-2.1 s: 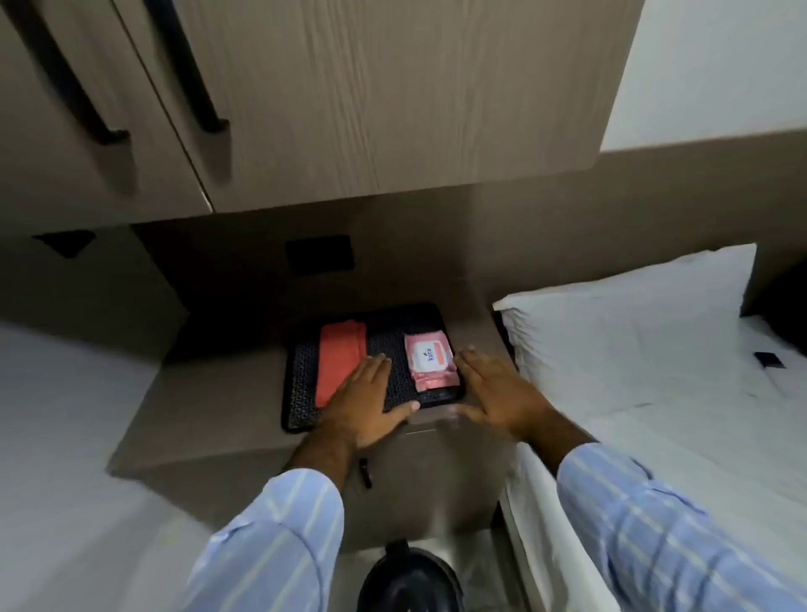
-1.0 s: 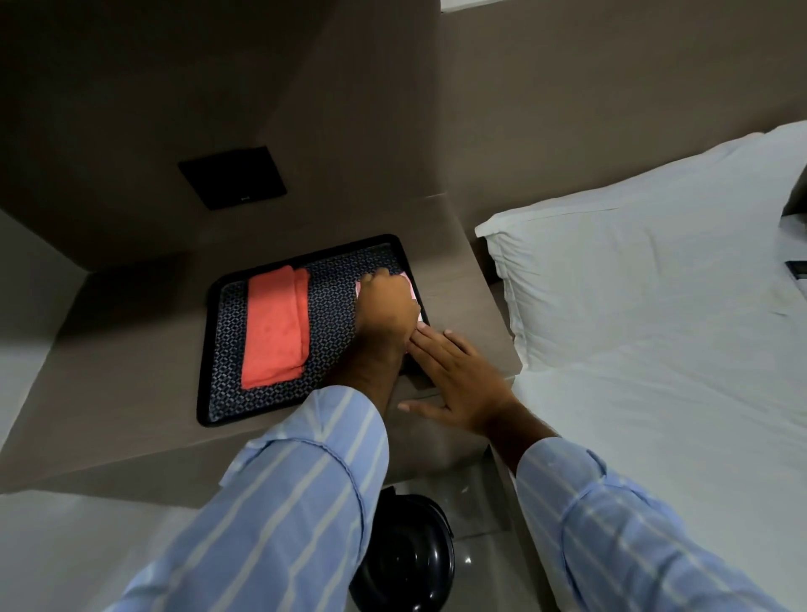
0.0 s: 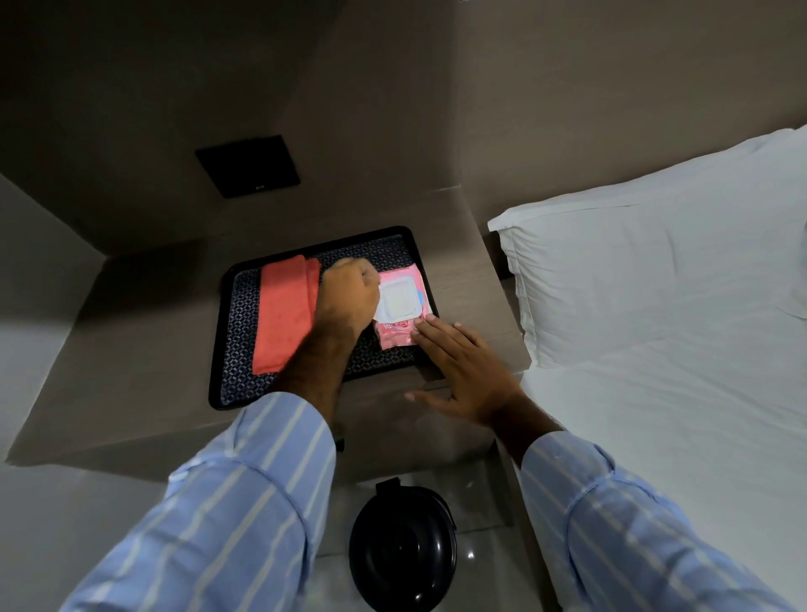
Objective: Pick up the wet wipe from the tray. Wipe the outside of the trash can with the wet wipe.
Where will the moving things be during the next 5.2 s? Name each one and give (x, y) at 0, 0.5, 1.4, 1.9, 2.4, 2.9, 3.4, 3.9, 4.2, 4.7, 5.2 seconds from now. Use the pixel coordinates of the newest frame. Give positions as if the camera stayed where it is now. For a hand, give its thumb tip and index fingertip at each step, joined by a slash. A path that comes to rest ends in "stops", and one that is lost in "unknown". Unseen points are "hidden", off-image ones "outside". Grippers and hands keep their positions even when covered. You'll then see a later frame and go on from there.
white wet wipe: hidden hidden (412, 298) (398, 351) (406, 419) (462, 505) (480, 553) (475, 549) (447, 533) (414, 546) (406, 564)
black pedal trash can: (402, 548) (402, 548) (402, 548) (402, 548) (402, 548) (402, 548) (406, 551) (395, 570) (390, 579) (386, 574) (382, 575)
left hand: (367, 279)/(376, 285) (401, 303)/(400, 297) (398, 293)/(402, 291) (375, 344)/(388, 342) (391, 408)/(397, 405) (424, 510)/(423, 506) (439, 507)/(431, 496) (405, 514)/(399, 519) (392, 531)/(388, 538) (384, 519)/(383, 525) (374, 523)/(374, 527)
right hand: (410, 388)/(417, 330) (410, 389)/(417, 327) (421, 342)/(418, 327) (417, 355)/(411, 349) (417, 414)/(405, 412) (459, 512)/(462, 505) (479, 557)/(478, 558) (478, 556)/(472, 557) (449, 544)/(445, 551) (423, 567)/(416, 543) (413, 587)/(407, 559)

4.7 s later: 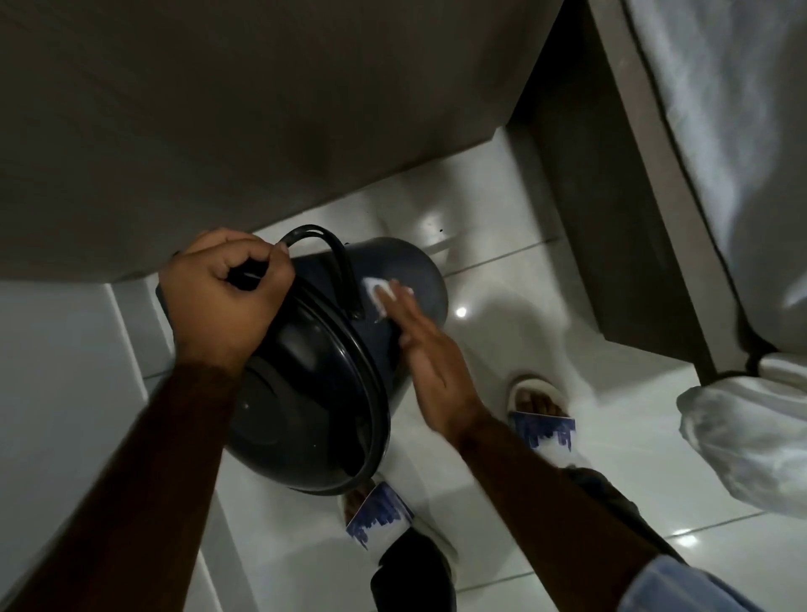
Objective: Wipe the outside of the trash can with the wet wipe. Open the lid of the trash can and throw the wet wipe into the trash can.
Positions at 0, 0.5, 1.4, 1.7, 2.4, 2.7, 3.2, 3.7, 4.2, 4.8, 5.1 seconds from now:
white wet wipe: (380, 294) (366, 331) (381, 287) (369, 364) (372, 337) (423, 273) (422, 312) (508, 325) (564, 303) (531, 260) (545, 270)
black pedal trash can: (320, 360) (313, 364) (310, 371) (304, 368) (300, 367) (304, 364) (301, 355) (343, 347) (400, 327) (398, 442) (398, 442)
left hand: (280, 244)/(284, 260) (255, 259)/(261, 268) (254, 252)/(262, 258) (234, 259)/(243, 267) (231, 264)/(241, 273) (235, 250)/(246, 253) (280, 228)/(283, 235) (435, 221)/(421, 235) (494, 215)/(472, 226) (505, 256)/(499, 216) (487, 319)/(542, 240)
right hand: (407, 330)/(383, 285) (389, 371)/(365, 322) (395, 313)/(380, 282) (379, 409)/(360, 357) (379, 381)/(374, 329) (411, 270)/(413, 269) (421, 336)/(422, 311) (520, 322)/(517, 310) (566, 304)/(563, 288) (538, 256)/(524, 227) (549, 268)/(533, 251)

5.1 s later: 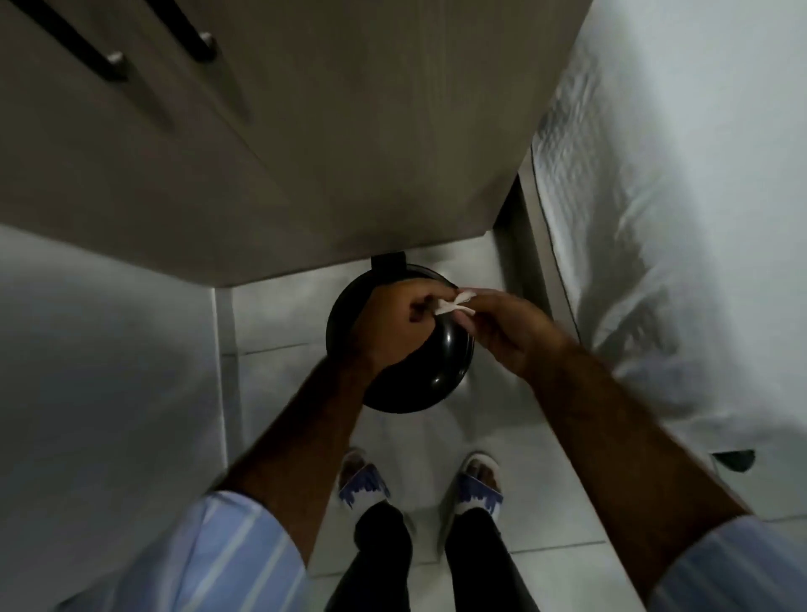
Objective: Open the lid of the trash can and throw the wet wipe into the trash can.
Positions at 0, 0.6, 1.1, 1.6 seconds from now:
white wet wipe: (455, 304) (365, 404) (366, 441) (381, 386)
left hand: (434, 316)/(453, 294) (365, 414)/(361, 410) (364, 448)/(365, 445) (382, 391)/(379, 387)
right hand: (459, 305)/(454, 298) (495, 384)/(490, 386) (487, 417)/(494, 399) (462, 408)/(480, 357)

